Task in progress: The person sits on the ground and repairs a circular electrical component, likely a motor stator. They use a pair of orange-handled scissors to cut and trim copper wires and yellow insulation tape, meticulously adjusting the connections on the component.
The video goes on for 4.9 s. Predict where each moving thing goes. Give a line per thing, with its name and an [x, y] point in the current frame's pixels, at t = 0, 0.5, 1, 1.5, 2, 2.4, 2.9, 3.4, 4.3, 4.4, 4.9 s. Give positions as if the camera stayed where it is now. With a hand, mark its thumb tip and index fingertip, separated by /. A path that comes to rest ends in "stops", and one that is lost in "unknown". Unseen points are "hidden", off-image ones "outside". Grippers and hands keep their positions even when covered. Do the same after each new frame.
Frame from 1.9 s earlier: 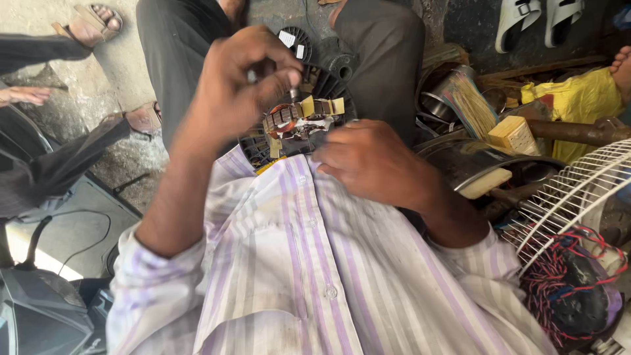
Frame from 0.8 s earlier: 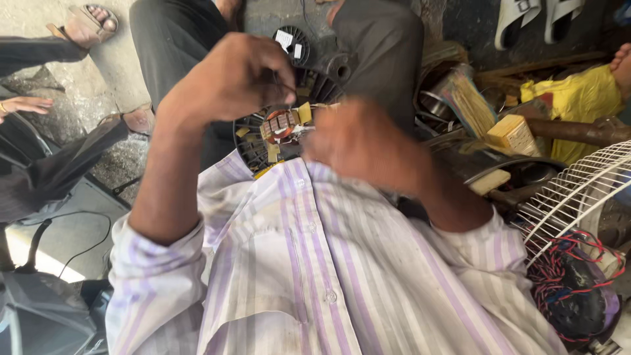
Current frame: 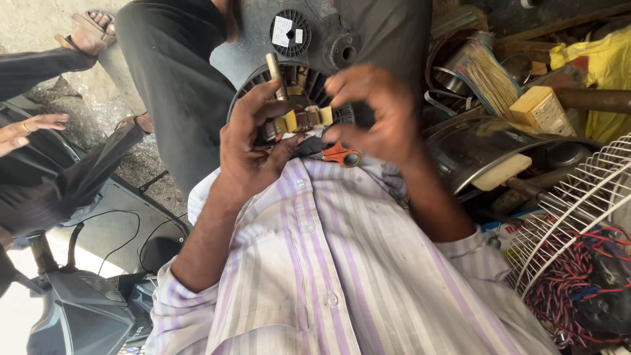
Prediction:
motor stator with copper coils and yellow insulation: [299, 120] [290, 113] [289, 120] [292, 137] [292, 146] [285, 160] stops
left hand: [300, 132]/[269, 82] [302, 129]/[278, 86] [306, 133]/[283, 83] [284, 146]/[283, 127] [290, 154]/[279, 132] [299, 105]/[289, 95] [293, 101]/[278, 93] [287, 109]/[278, 94] [274, 146]/[288, 141] [276, 181]/[288, 169] [337, 102]/[327, 65]
right hand: [322, 127]/[338, 94] [309, 126]/[320, 105] [309, 127]/[314, 110] [321, 131]/[301, 106] [323, 122]/[325, 106] [290, 133]/[306, 123] [299, 78]/[306, 75] [300, 73]/[314, 67] [323, 176]/[327, 165] [321, 143]/[322, 135] [368, 69]/[368, 56]

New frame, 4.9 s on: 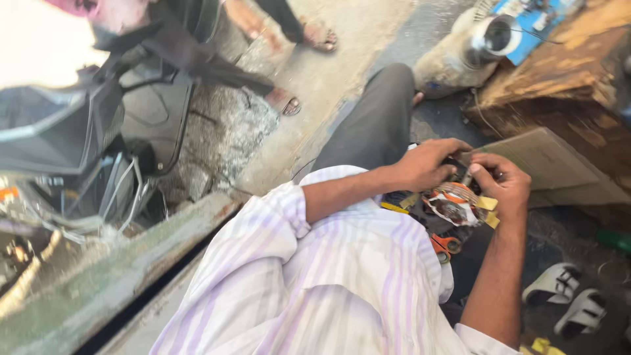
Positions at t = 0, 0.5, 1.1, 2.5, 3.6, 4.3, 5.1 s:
left hand: [453, 165]/[467, 141] [455, 176]/[460, 166] [406, 157]/[408, 146] [392, 157]/[394, 149] [393, 160]/[391, 133] [395, 155]/[392, 128] [393, 153]/[391, 128]
right hand: [474, 163]/[478, 156] [473, 162]/[474, 158] [419, 132]/[415, 127] [409, 138]/[407, 133] [401, 136]/[400, 130] [404, 130]/[402, 124] [403, 127]/[400, 121]

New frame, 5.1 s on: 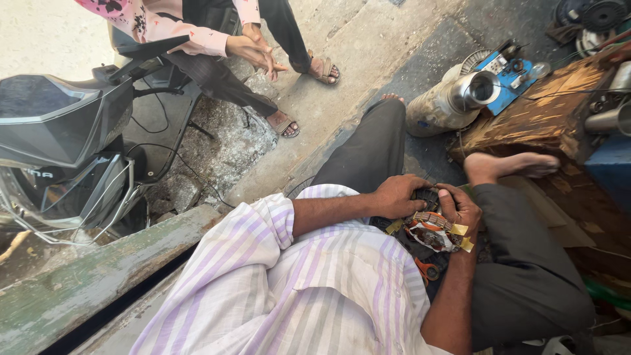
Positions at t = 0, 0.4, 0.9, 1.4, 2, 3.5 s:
motor stator with copper coils and yellow insulation: [434, 231] [434, 231] [434, 231] [434, 231] [475, 246] [501, 246]
left hand: [423, 205]/[430, 184] [431, 200]/[436, 179] [427, 204]/[432, 184] [434, 205]/[439, 186] [478, 249]/[494, 239] [489, 252]/[507, 249]
right hand: [442, 188]/[441, 182] [448, 185]/[447, 179] [449, 188]/[448, 181] [458, 194]/[459, 187] [485, 247]/[480, 233] [493, 261]/[502, 261]

